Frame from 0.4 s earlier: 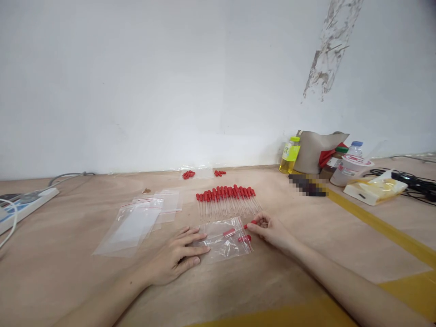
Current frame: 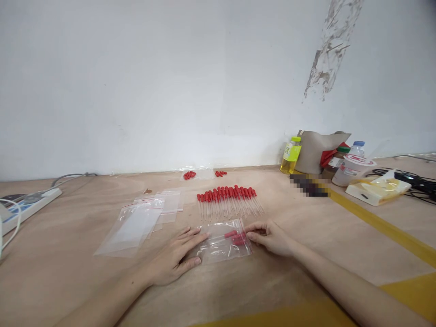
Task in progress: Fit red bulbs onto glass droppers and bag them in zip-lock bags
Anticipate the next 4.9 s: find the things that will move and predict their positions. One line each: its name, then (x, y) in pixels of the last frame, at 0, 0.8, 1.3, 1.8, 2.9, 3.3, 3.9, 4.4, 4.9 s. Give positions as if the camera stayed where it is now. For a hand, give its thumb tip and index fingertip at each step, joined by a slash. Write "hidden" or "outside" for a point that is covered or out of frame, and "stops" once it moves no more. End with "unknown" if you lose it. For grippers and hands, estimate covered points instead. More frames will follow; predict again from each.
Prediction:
glass dropper with red bulb: hidden (256, 198) (256, 198) (258, 199) (259, 214) (240, 225) (230, 229) (225, 231) (225, 231)
left hand: (199, 260)/(209, 234) (200, 260)/(213, 244) stops
right hand: (247, 236)/(243, 236) (248, 229)/(244, 229) (252, 197)/(259, 195) (255, 195)/(261, 193) (256, 211)/(267, 205) (246, 227)/(248, 223) (237, 225)/(237, 224) (259, 208)/(259, 208) (255, 195)/(255, 193)

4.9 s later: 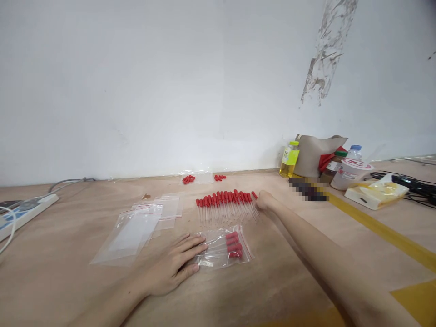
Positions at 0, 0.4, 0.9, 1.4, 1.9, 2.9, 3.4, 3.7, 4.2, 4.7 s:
clear zip-lock bag: (223, 248) (224, 246) (224, 247) (224, 248) (224, 248) (264, 188) (267, 204) stops
clear zip-lock bag: (127, 234) (127, 234) (127, 234) (127, 234) (127, 234) (127, 234) (131, 229) (137, 225) (196, 256) (209, 260)
glass dropper with red bulb: (257, 200) (261, 215) (259, 222) (240, 235) (227, 241) hidden hidden hidden hidden hidden
glass dropper with red bulb: hidden hidden hidden hidden hidden hidden hidden hidden (253, 201) (260, 190)
right hand: (254, 199)/(255, 197) (259, 212)/(265, 202) (255, 219)/(262, 212) (246, 232)/(244, 231) (241, 238)/(242, 240) (279, 184)/(276, 183) (273, 207)/(284, 210) (259, 205)/(263, 212) (247, 196)/(248, 197) (259, 178)/(261, 177)

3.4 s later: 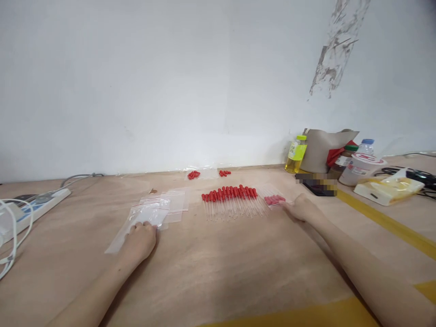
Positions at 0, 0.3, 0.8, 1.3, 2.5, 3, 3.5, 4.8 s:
clear zip-lock bag: (141, 221) (147, 217) (205, 247) (219, 251) (224, 250) stops
glass dropper with red bulb: hidden hidden (259, 196) (266, 185) (259, 224) (264, 223) (263, 224) (236, 245)
left hand: (155, 226)/(149, 231) (152, 224)/(149, 237) (214, 286)/(224, 258) (223, 280)/(232, 248) (209, 270)/(216, 236) (210, 268)/(217, 237) (210, 268)/(217, 237) (208, 258)/(215, 234)
right hand: (279, 202)/(291, 205) (265, 200)/(270, 207) (253, 191)/(253, 192) (266, 173)/(267, 172) (267, 208)/(267, 207) (271, 205)/(271, 205) (270, 207)/(271, 207) (246, 245)/(249, 238)

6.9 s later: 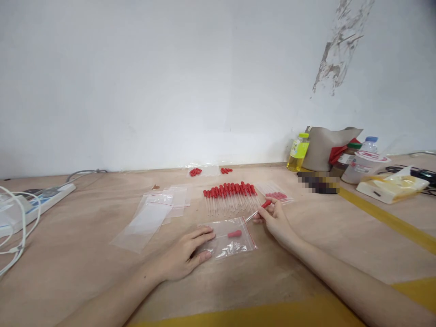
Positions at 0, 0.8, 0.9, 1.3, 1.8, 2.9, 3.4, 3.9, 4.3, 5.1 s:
glass dropper with red bulb: (260, 210) (226, 232) (224, 230) (224, 230) (224, 230) hidden hidden hidden hidden hidden
glass dropper with red bulb: (256, 196) (256, 196) (256, 196) (255, 194) (259, 186) (237, 227) hidden hidden hidden hidden
glass dropper with red bulb: hidden hidden hidden hidden (257, 198) (257, 198) (257, 198) (260, 191) (270, 197) (251, 221)
right hand: (257, 206)/(265, 200) (240, 225)/(240, 230) (247, 216)/(246, 218) (254, 189)/(259, 188) (255, 184)/(254, 184) (245, 228)/(241, 221) (259, 196)/(260, 196) (254, 191)/(256, 191) (267, 197)/(267, 196) (257, 217)/(256, 216)

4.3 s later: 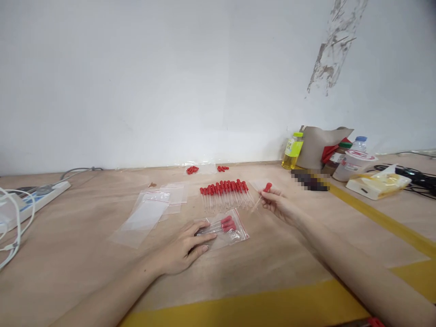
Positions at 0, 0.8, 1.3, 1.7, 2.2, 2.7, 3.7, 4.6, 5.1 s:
glass dropper with red bulb: (264, 194) (246, 217) (234, 227) (224, 234) (224, 234) (224, 234) hidden hidden hidden
glass dropper with red bulb: hidden hidden hidden hidden (248, 191) (251, 196) (259, 210) (239, 232) (228, 232)
left hand: (205, 248)/(217, 237) (205, 248)/(216, 236) (207, 247)/(215, 226) (205, 247)/(214, 226) (205, 250)/(215, 246) (205, 252)/(217, 239) (203, 245)/(217, 238) (206, 247)/(218, 232) unknown
right hand: (261, 194)/(261, 194) (251, 214)/(251, 212) (243, 228)/(244, 223) (243, 226)/(241, 223) (248, 189)/(249, 189) unknown

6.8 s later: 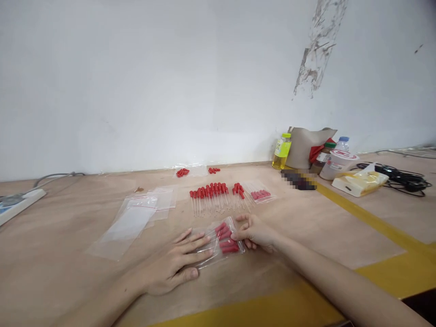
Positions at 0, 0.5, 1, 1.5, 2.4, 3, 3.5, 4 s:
clear zip-lock bag: (217, 242) (246, 209) (256, 189) stops
clear zip-lock bag: (123, 228) (131, 218) (130, 218) (134, 215) (198, 248) (200, 259) (223, 238) (222, 238)
glass dropper with red bulb: hidden hidden hidden hidden (238, 193) (259, 189) (263, 208) (255, 213)
left hand: (198, 275)/(215, 253) (155, 224)/(147, 211) (138, 226)/(135, 228) (134, 225)/(131, 234) (190, 252)/(201, 245) (200, 251)/(210, 243) (220, 257)/(229, 239) (207, 251)/(213, 230)
right hand: (231, 239)/(232, 224) (258, 199)/(255, 204) (259, 190)/(259, 190) (260, 196)/(273, 204) (236, 197)/(237, 195) (259, 198)/(255, 183) (259, 204)/(268, 198) (252, 207)/(259, 202)

